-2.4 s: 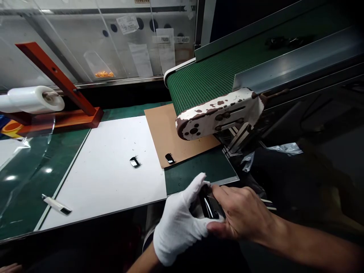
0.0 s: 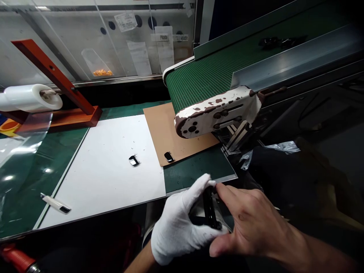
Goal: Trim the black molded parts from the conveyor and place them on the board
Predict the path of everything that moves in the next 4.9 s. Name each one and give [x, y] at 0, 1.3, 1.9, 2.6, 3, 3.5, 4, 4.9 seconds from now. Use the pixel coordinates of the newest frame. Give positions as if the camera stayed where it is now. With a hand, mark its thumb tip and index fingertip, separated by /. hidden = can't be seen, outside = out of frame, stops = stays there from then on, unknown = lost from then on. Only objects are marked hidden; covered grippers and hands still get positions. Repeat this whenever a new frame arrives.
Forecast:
trimming knife with pale handle: [222, 196] [225, 201] [225, 199] [225, 197] [225, 195] [225, 196] [227, 196] [232, 200]
glossy black molded part: [209, 208] [204, 203] [203, 201] stops
left hand: [225, 234]/[207, 174] [218, 227]/[201, 173] [213, 221]/[199, 173] [217, 219]/[201, 171] [214, 215]/[200, 171] [217, 219]/[202, 172] [220, 218]/[204, 171] [220, 217]/[202, 170]
right hand: [213, 257]/[213, 201] [203, 238]/[212, 202] [203, 230]/[213, 203] [204, 227]/[215, 201] [204, 223]/[215, 200] [205, 227]/[215, 200] [206, 227]/[216, 199] [236, 237]/[221, 206]

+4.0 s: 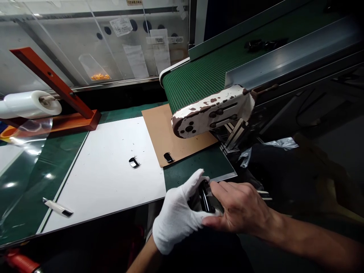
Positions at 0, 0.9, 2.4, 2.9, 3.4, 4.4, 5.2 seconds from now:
trimming knife with pale handle: [224, 193] [229, 196] [213, 221] hidden hidden [199, 183] [199, 184]
glossy black molded part: [204, 196] [203, 196] [132, 181] [130, 183] stops
glossy black molded part: [168, 158] [168, 158] [168, 158] [168, 160] [170, 169] [188, 192] [189, 191]
left hand: [218, 215]/[202, 170] [218, 214]/[199, 168] [139, 185]/[132, 171] [174, 159]/[169, 149] [180, 176]/[165, 152] [205, 215]/[183, 162] [203, 207]/[183, 166]
right hand: [204, 223]/[214, 196] [232, 231]/[218, 203] [215, 206]/[208, 216] unknown

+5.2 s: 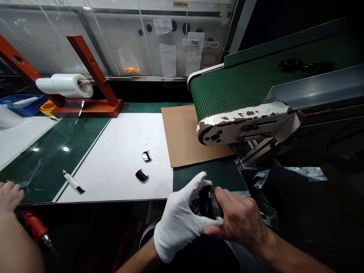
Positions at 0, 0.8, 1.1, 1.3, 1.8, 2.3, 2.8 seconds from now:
trimming knife with pale handle: [218, 197] [218, 197] [227, 198] [230, 199] [228, 203] [231, 200] [243, 213]
glossy black molded part: [207, 202] [205, 199] [209, 203] [210, 204] [213, 210] [210, 208] [213, 203]
left hand: [218, 223]/[203, 173] [221, 218]/[201, 172] [226, 240]/[206, 174] [227, 243]/[209, 176] [233, 248]/[212, 179] [222, 245]/[208, 177] [212, 226]/[213, 180]
right hand: [205, 234]/[216, 203] [204, 226]/[213, 205] [235, 241]/[218, 195] [242, 205]/[222, 202] [234, 206]/[224, 205] [239, 205]/[229, 207] [230, 212]/[237, 225]

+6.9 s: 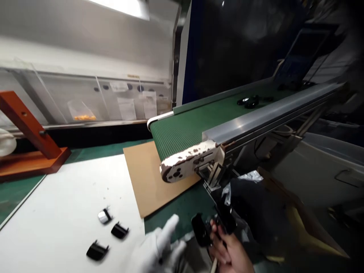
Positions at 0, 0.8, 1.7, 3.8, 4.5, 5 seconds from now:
trimming knife with pale handle: hidden outside outside outside [226, 270] outside
glossy black molded part: hidden [196, 240] [190, 246] outside outside [169, 215]
glossy black molded part: hidden [229, 225] [221, 234] [221, 249] [213, 270] [270, 238]
curved plastic sprue: hidden [213, 230] [206, 240] [207, 256] [204, 272] [261, 251]
left hand: [179, 244]/[180, 214] [218, 268]/[196, 214] outside/[184, 209] outside/[192, 238] outside/[206, 272] [177, 224]/[171, 200]

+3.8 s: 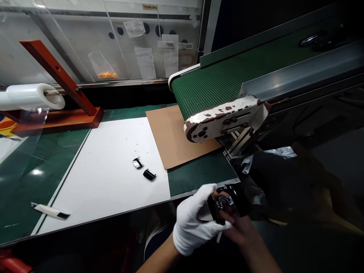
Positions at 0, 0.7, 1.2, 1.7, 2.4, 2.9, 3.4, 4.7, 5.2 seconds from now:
trimming knife with pale handle: [220, 234] [240, 214] [263, 227] [247, 201] [234, 194] [234, 196] [236, 199] hidden [258, 189]
glossy black molded part: [215, 210] [211, 214] [189, 167] [175, 158] stops
glossy black molded part: [240, 199] [227, 211] [303, 202] [228, 190] [215, 196] [208, 193] [210, 196] [203, 195] [208, 196]
curved plastic sprue: [225, 202] [219, 210] [287, 209] [243, 193] [228, 195] [217, 189] [222, 193] hidden hidden
left hand: [231, 229]/[212, 186] [218, 223]/[220, 211] [195, 175]/[191, 156] [183, 167]/[177, 150] [225, 213]/[224, 174] [206, 201]/[213, 175] [215, 201]/[210, 177] [214, 209]/[207, 181] [225, 215]/[207, 171]
right hand: [226, 199]/[222, 203] [221, 215]/[228, 217] [287, 206]/[284, 210] [240, 191]/[235, 194] [225, 193]/[222, 196] [218, 187]/[214, 186] [221, 189]/[216, 191] unknown

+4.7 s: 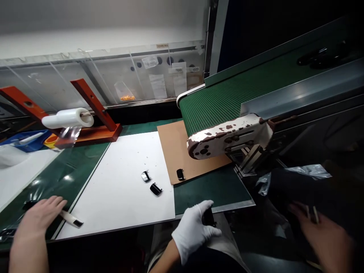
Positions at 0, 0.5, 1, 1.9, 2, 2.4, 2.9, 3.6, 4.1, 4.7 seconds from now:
trimming knife with pale handle: hidden [273, 216] [235, 220] [235, 223] [233, 221] [231, 221] [230, 221] [229, 218] [248, 240] hidden
glossy black molded part: [208, 217] [209, 219] [223, 232] [218, 229] [217, 228] [214, 225] [211, 220] [210, 217] [212, 223] [208, 217]
left hand: [221, 236]/[213, 201] [228, 246]/[209, 191] [247, 269]/[216, 196] [236, 257]/[213, 194] [234, 255]/[211, 194] [231, 249]/[208, 192] [232, 244]/[209, 192] [231, 236]/[212, 194] [231, 260]/[207, 192] [228, 242]/[202, 189]

